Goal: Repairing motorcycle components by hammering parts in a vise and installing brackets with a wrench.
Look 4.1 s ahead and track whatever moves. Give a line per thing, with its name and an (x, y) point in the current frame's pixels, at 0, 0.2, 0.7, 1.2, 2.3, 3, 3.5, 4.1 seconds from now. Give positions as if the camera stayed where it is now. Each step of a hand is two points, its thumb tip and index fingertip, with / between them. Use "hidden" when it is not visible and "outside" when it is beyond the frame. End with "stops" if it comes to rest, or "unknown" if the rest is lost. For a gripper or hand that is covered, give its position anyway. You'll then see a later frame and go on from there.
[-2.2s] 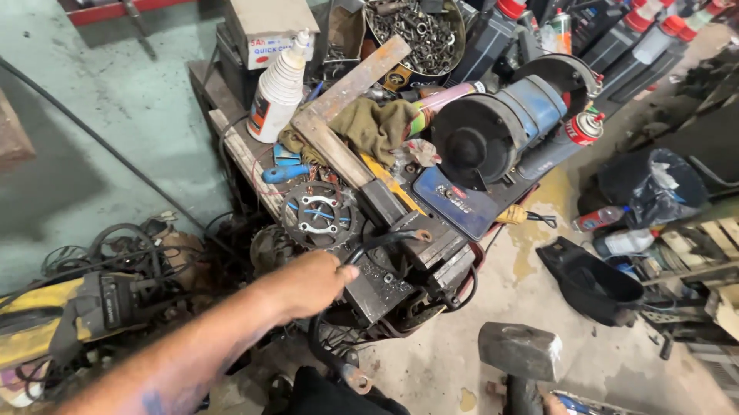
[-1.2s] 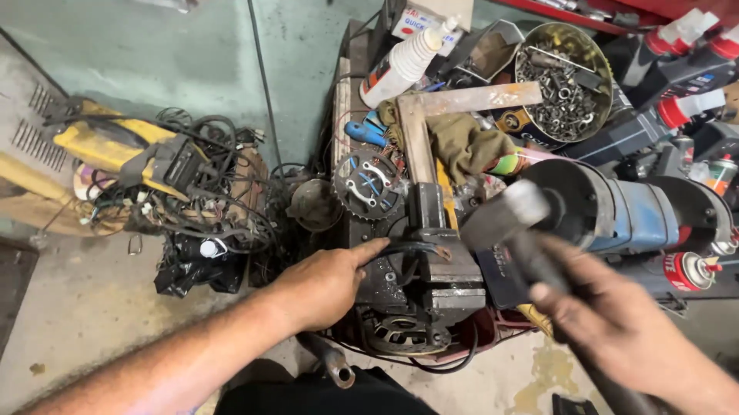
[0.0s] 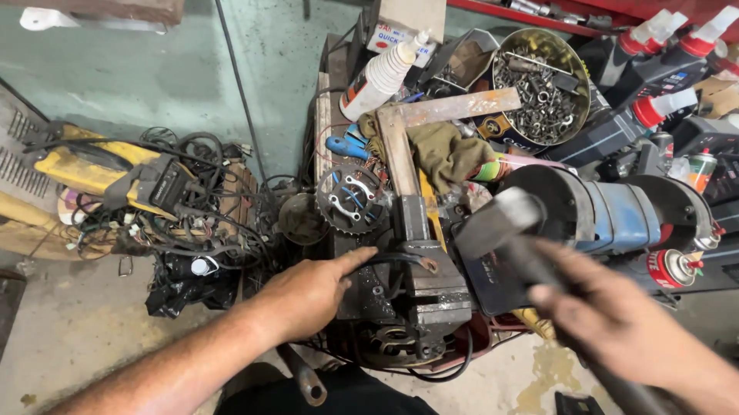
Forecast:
black curved metal grab rail: (352, 270) (349, 268) (343, 255) (290, 243) outside outside hidden hidden
steel club hammer: (533, 265) (586, 278) (540, 327) (482, 265) (517, 338) hidden hidden hidden
left hand: (348, 279)/(376, 248) (349, 277)/(377, 242) (347, 268)/(354, 244) (283, 260)/(292, 234) outside outside unknown
right hand: (544, 303)/(527, 247) (594, 320)/(592, 258) (537, 363)/(542, 306) (478, 290)/(492, 251) outside unknown

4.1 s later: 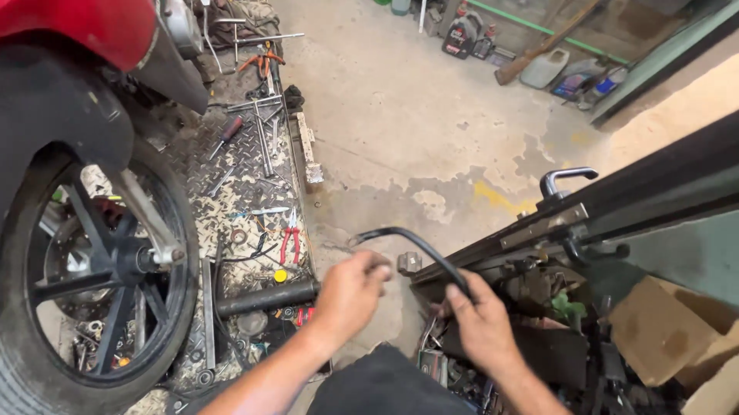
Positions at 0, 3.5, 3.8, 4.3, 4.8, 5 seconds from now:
black curved metal grab rail: (439, 259) outside outside outside outside outside
left hand: (385, 266)/(389, 264) outside outside outside outside outside
right hand: (449, 292)/(445, 278) outside outside outside outside outside

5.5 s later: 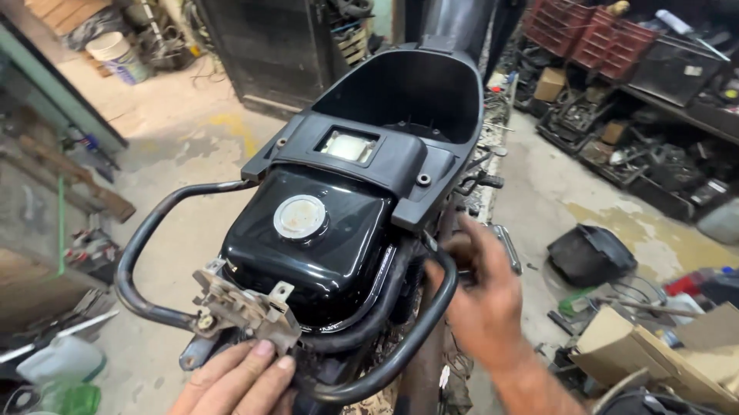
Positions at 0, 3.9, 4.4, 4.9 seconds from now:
black curved metal grab rail: (418, 332) hidden (391, 327) (429, 314)
small metal bolt: hidden (462, 293) (490, 294) hidden
right hand: (429, 271)/(462, 223) (460, 297)/(461, 293) (499, 306)/(491, 280) (463, 249)/(457, 228)

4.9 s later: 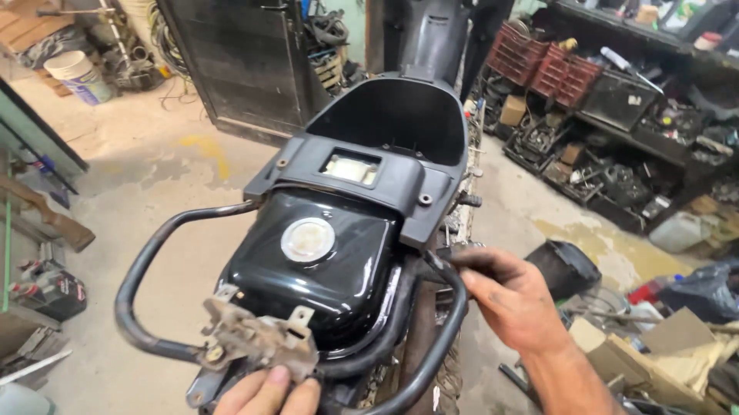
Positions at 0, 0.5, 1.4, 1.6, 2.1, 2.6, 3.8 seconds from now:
black curved metal grab rail: (439, 346) (443, 350) (464, 326) (460, 329) (453, 339) (449, 346) outside
black plastic under-seat storage tub: (375, 144) (375, 144) (358, 142) (355, 142) (350, 145) (342, 153) (310, 191)
left hand: (315, 393)/(315, 379) (319, 408)/(316, 383) (330, 382)/(323, 383) (311, 378)/(318, 384) (289, 395)/(311, 389) (284, 398)/(307, 391) outside
right hand: (465, 277)/(457, 256) (441, 258)/(437, 240) (426, 240)/(441, 235) (423, 238)/(426, 227) (437, 243)/(441, 228) (428, 243)/(431, 235) outside

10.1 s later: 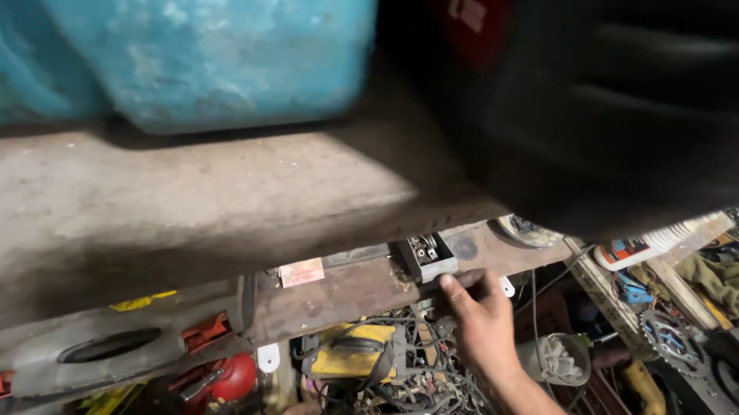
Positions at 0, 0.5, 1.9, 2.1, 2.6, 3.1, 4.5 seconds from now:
small grey drawer of washers: (427, 256) (428, 274) outside outside outside outside outside
right hand: (447, 281)/(456, 290) (438, 290)/(443, 275) outside outside outside outside outside

